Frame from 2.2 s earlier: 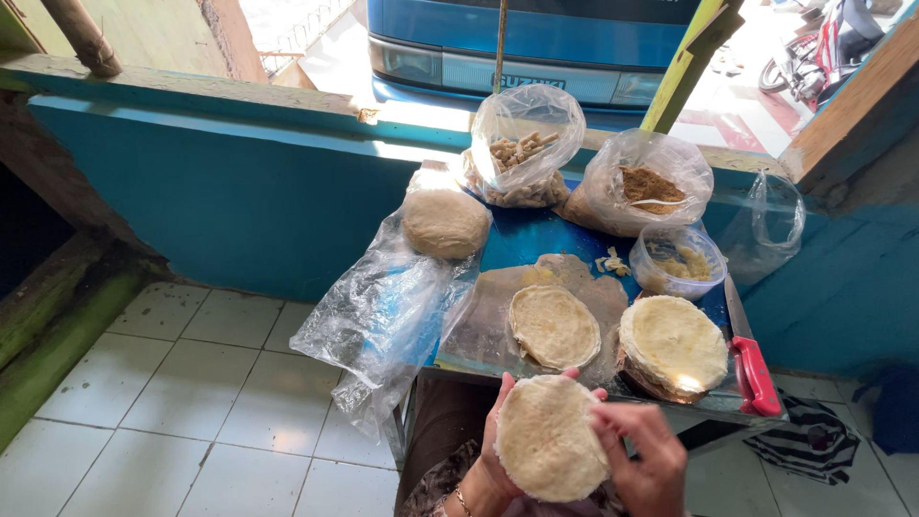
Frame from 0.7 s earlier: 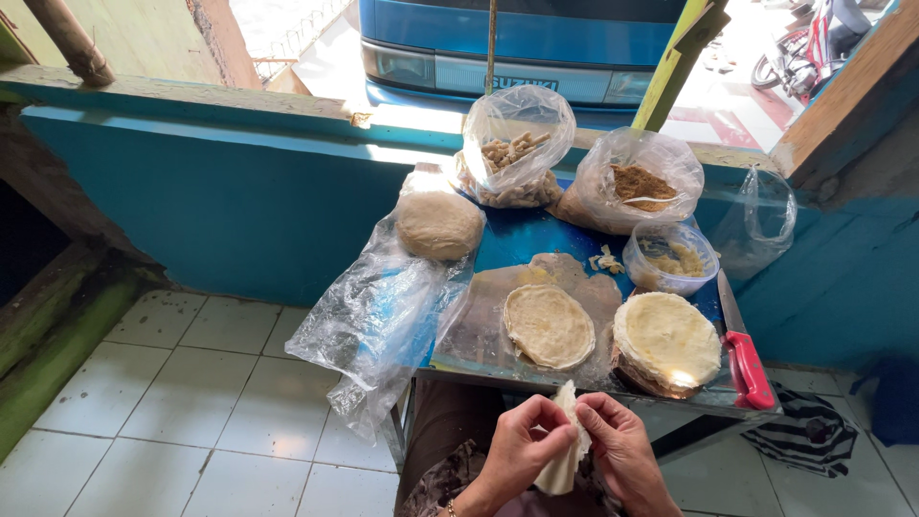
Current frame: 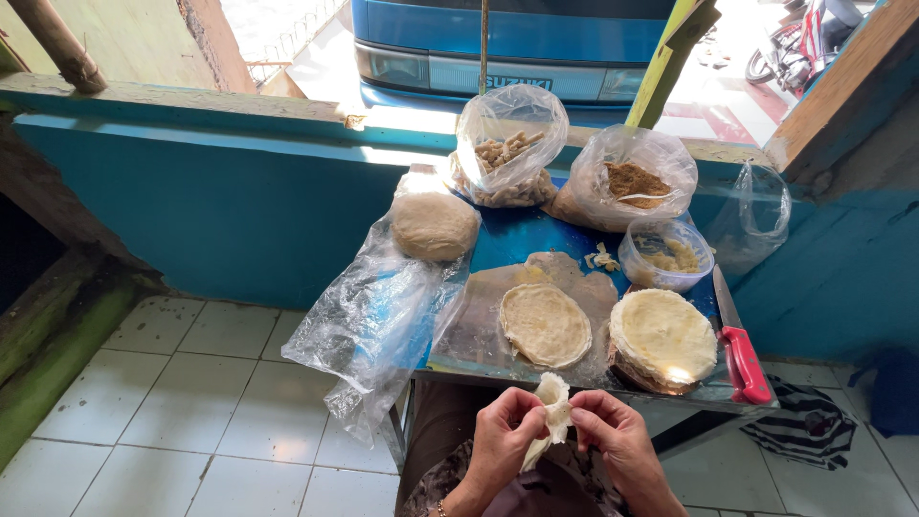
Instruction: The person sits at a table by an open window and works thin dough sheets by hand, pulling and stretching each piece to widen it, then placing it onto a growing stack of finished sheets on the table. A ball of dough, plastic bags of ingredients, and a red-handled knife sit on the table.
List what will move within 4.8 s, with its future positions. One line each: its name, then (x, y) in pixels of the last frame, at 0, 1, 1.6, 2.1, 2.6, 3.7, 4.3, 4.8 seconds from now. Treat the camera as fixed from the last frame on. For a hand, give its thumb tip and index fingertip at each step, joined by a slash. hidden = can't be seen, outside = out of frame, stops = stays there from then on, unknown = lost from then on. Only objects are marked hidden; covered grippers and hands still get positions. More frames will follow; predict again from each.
thin round dough sheet: (551, 414) (557, 426) (549, 428) (552, 435) (547, 432) (555, 427) (562, 440) (555, 407)
left hand: (541, 410)/(542, 415) (547, 412)/(545, 417) (547, 418)/(544, 417) (550, 410)/(547, 408) (544, 408)/(546, 410) (527, 395)/(528, 401) (548, 406)/(546, 403) (521, 392)/(524, 403)
right hand: (578, 412)/(572, 406) (561, 420)/(566, 410) (560, 412)/(562, 410) (557, 415)/(562, 407) (550, 415)/(554, 402) (581, 399)/(588, 397) (565, 399)/(563, 395) (592, 393)/(589, 392)

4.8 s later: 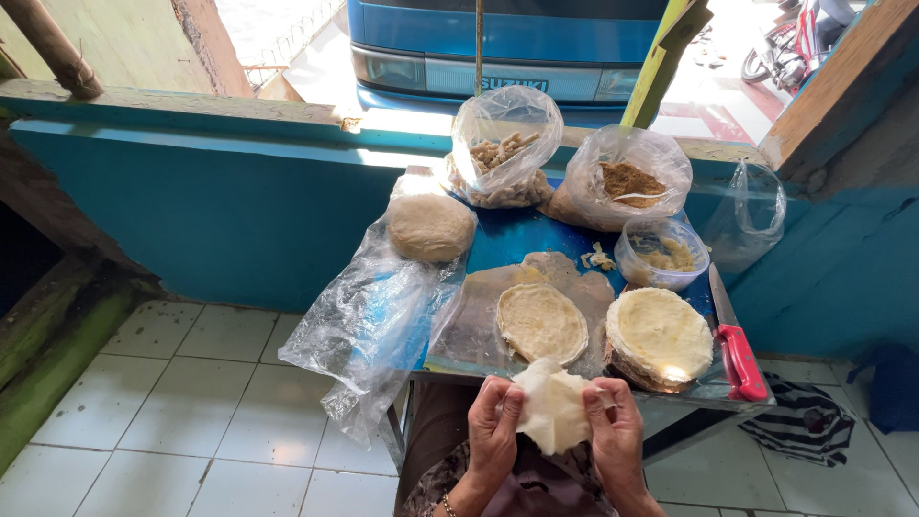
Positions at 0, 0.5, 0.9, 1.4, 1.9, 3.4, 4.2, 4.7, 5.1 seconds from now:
thin round dough sheet: (553, 406) (539, 421) (527, 453) (570, 417) (556, 443) (577, 437) (585, 413) (601, 402) (657, 401)
thin round dough sheet: hidden hidden hidden hidden hidden hidden (536, 414) (501, 406) (461, 410)
left hand: (519, 392)/(522, 403) (520, 386)/(527, 394) (560, 411)/(554, 404) (535, 417)/(533, 415) (556, 433)/(558, 425) (557, 424)/(558, 409) (539, 398)/(537, 398) (481, 377)/(480, 375) (474, 377)/(473, 379)
right hand: (590, 393)/(587, 391) (565, 398)/(568, 388) (552, 435)/(551, 383) (592, 405)/(587, 388) (569, 452)/(557, 389) (601, 399)/(589, 399) (615, 386)/(604, 387) (648, 374)/(633, 366) (695, 353)/(673, 353)

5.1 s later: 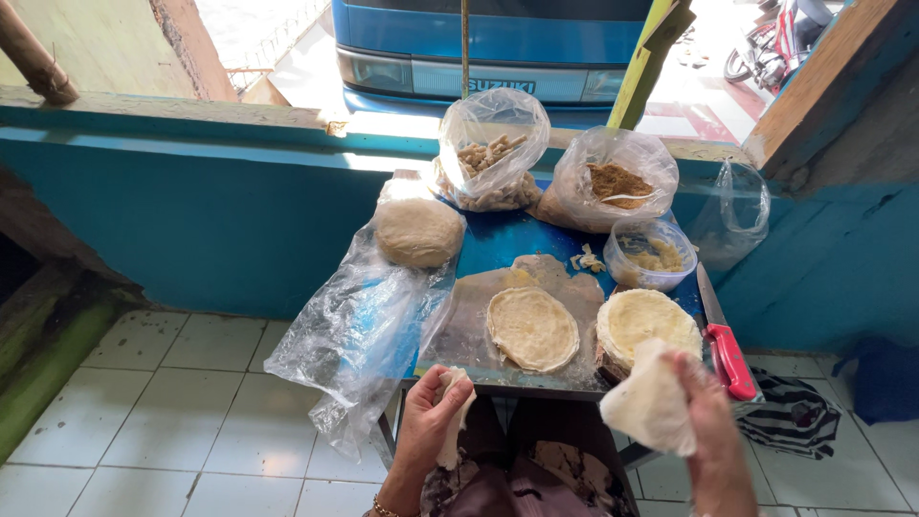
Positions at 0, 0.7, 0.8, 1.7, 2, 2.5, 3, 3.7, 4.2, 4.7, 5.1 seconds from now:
thin round dough sheet: (649, 402) (644, 327) (645, 327) (643, 331) (644, 330) (644, 330) (644, 330) hidden hidden hidden hidden
thin round dough sheet: (454, 416) (463, 419) (466, 424) (469, 419) (494, 416) (607, 403) (605, 406) (647, 333) stops
left hand: (466, 383)/(465, 385) (475, 389)/(473, 393) (478, 390)/(475, 394) (482, 393)/(479, 396) (512, 396)/(508, 397) (618, 366)/(626, 363) (573, 371)/(571, 371) (635, 296)/(627, 283) (627, 295)/(625, 281) (624, 349)/(621, 341) (612, 360)/(613, 341)
right hand: (686, 353)/(664, 353) (644, 347)/(641, 336) (648, 354)/(640, 341) (659, 329)/(666, 316) (652, 345)/(651, 327) (678, 375)/(613, 360) (640, 381)/(634, 374) (674, 307)/(682, 303) (676, 303)/(682, 301) (684, 327)/(696, 314) (690, 329)/(696, 322)

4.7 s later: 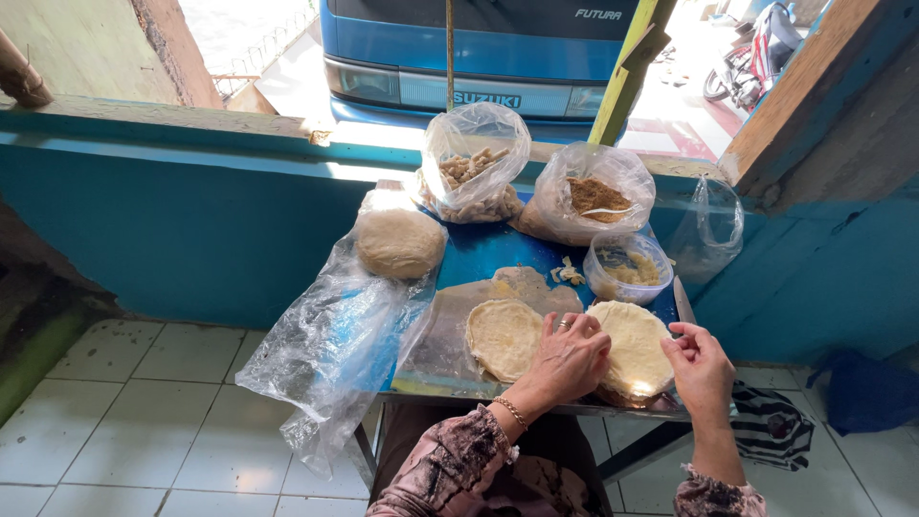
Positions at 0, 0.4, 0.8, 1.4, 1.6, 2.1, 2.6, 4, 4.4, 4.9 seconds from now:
thin round dough sheet: (504, 337) (504, 337) (513, 340) (515, 333) (516, 334) (508, 339) (511, 342) (506, 387) (508, 382) (527, 377)
left hand: (604, 360)/(602, 353) (592, 372)/(593, 353) (484, 340)/(472, 334) (500, 343)/(493, 337) (504, 354)/(497, 343) (493, 350)/(489, 337) (483, 350)/(483, 335) (455, 345)/(520, 333) (461, 345)/(513, 335) (519, 382)/(501, 350)
right hand: (663, 339)/(674, 326) (668, 341)/(674, 334) (537, 370)/(541, 353) (508, 369)/(514, 353) (512, 363)/(515, 353) (535, 338)/(530, 340) (552, 321)/(553, 324) (548, 381)/(560, 363) (509, 446)/(513, 428) (568, 374)/(562, 366)

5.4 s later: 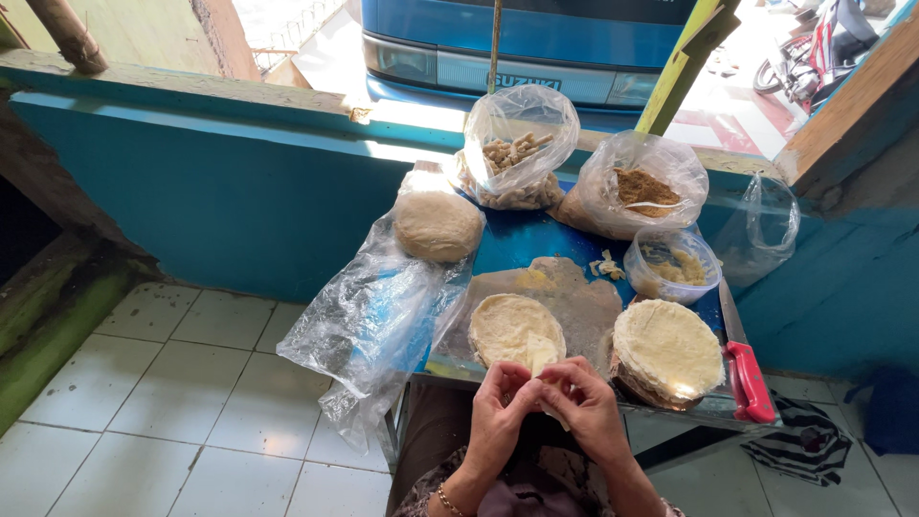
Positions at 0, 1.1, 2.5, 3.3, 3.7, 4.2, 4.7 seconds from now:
thin round dough sheet: (544, 376) (533, 393) (534, 388) (555, 397) (561, 418) (562, 388) (555, 415)
left hand: (535, 382)/(530, 377) (525, 396)/(527, 387) (536, 382)/(525, 367) (528, 386)/(527, 380) (551, 378)/(548, 385) (550, 384)/(545, 390) (550, 393)/(552, 389)
right hand: (539, 390)/(540, 375) (539, 392)/(538, 387) (545, 387)/(559, 377) (577, 373)/(578, 368) (584, 381)/(576, 377) (561, 394)/(564, 376) (571, 395)/(570, 386)

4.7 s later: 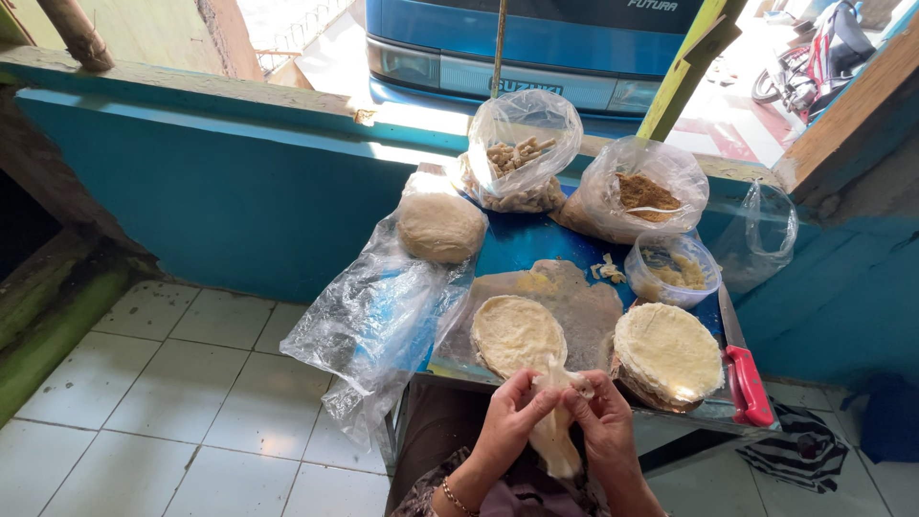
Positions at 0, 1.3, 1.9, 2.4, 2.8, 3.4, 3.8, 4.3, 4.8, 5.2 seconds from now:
thin round dough sheet: (554, 416) (559, 418) (551, 420) (569, 421) (564, 404) (579, 424) (634, 413) (653, 347) (654, 348) (664, 346)
thin round dough sheet: hidden hidden hidden (540, 421) (538, 398) (526, 405) (469, 377) (491, 394) (498, 394) (499, 392)
left hand: (550, 395)/(552, 391) (558, 385)/(554, 392) (548, 391)/(547, 392) (534, 379)/(534, 389) (543, 386)/(538, 391) (508, 371)/(515, 382) (473, 362)/(479, 373) (491, 369)/(493, 381) (499, 370)/(498, 384) (499, 370)/(498, 384)
right hand: (571, 397)/(569, 388) (573, 404)/(576, 388) (566, 405)/(563, 397) (582, 396)/(587, 393) (571, 397)/(571, 384) (599, 386)/(605, 380) (636, 374)/(637, 367) (677, 305)/(683, 302) (681, 324)/(688, 311) (715, 323)/(722, 315)

